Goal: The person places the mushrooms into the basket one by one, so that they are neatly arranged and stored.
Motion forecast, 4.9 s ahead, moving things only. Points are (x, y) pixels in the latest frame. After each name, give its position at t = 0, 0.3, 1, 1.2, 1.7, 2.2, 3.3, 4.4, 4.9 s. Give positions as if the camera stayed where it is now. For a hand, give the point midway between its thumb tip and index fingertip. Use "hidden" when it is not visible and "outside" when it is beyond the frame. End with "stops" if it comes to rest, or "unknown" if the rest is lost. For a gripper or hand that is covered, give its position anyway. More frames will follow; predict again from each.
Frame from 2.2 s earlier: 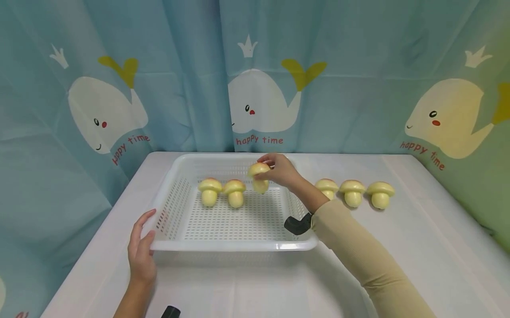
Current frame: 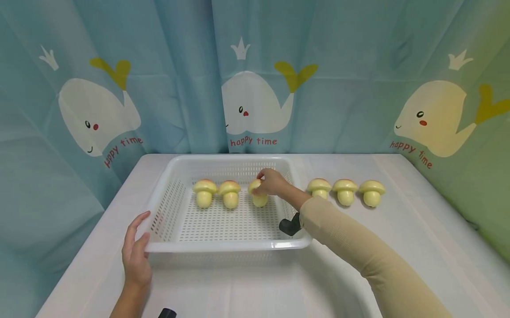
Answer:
right hand: (255, 187) (255, 188) (256, 181) (255, 169) (274, 159) (295, 162) (317, 175) (317, 182) (315, 185)

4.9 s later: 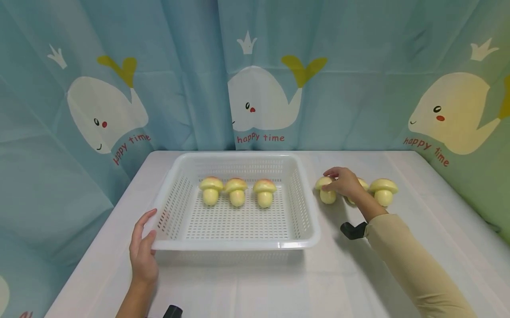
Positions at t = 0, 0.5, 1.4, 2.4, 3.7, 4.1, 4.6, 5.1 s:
yellow toy mushroom: (327, 189) (324, 185) (318, 165) (270, 158) (217, 182) (209, 193) (209, 204) (211, 212)
right hand: (324, 183) (322, 178) (316, 157) (267, 150) (210, 177) (202, 188) (201, 200) (203, 207)

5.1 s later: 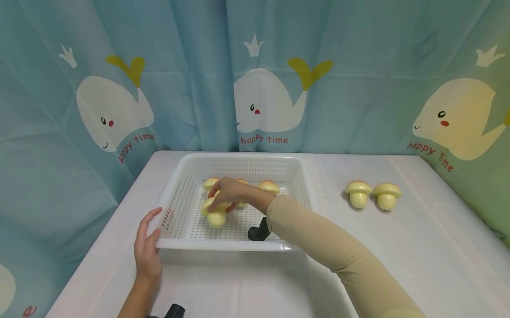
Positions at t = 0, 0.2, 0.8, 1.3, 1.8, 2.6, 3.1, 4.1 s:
right hand: (207, 207) (208, 207) (207, 208) (207, 211) (206, 209) (231, 179) (257, 171) (308, 163)

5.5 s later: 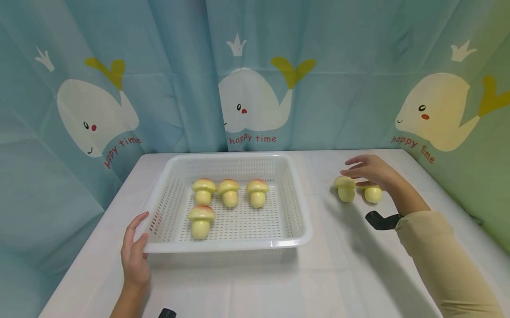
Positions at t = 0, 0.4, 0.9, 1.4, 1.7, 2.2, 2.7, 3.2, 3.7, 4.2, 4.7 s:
yellow toy mushroom: (345, 188) (345, 188) (345, 188) (344, 188) (343, 188) (340, 187) (330, 185) (322, 183) (314, 174) (302, 172) (291, 169)
right hand: (343, 168) (348, 171) (346, 177) (342, 181) (340, 182) (338, 180) (328, 178) (321, 176) (311, 167) (300, 165) (288, 162)

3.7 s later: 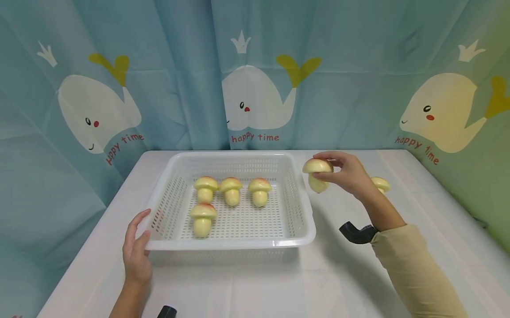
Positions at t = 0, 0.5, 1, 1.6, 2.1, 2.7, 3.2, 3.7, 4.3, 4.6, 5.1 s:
yellow toy mushroom: (318, 174) (306, 172) (296, 168) (268, 169) (250, 173) (240, 188) (239, 200) (241, 210) (243, 213) (240, 214) (238, 216)
right hand: (314, 167) (303, 164) (292, 161) (263, 163) (243, 168) (232, 182) (232, 196) (233, 207) stops

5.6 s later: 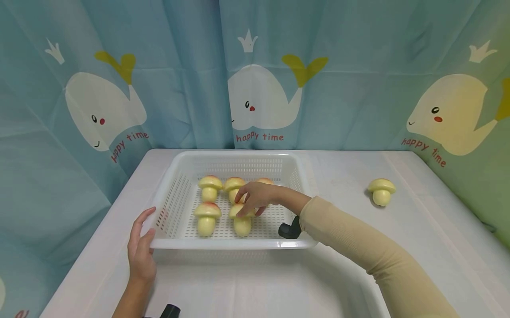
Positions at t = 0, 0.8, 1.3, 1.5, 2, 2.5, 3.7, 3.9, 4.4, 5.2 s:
right hand: (236, 212) (262, 172) (288, 166) (299, 165) (327, 160) (354, 154) (387, 167) (388, 170) (386, 176) (379, 183)

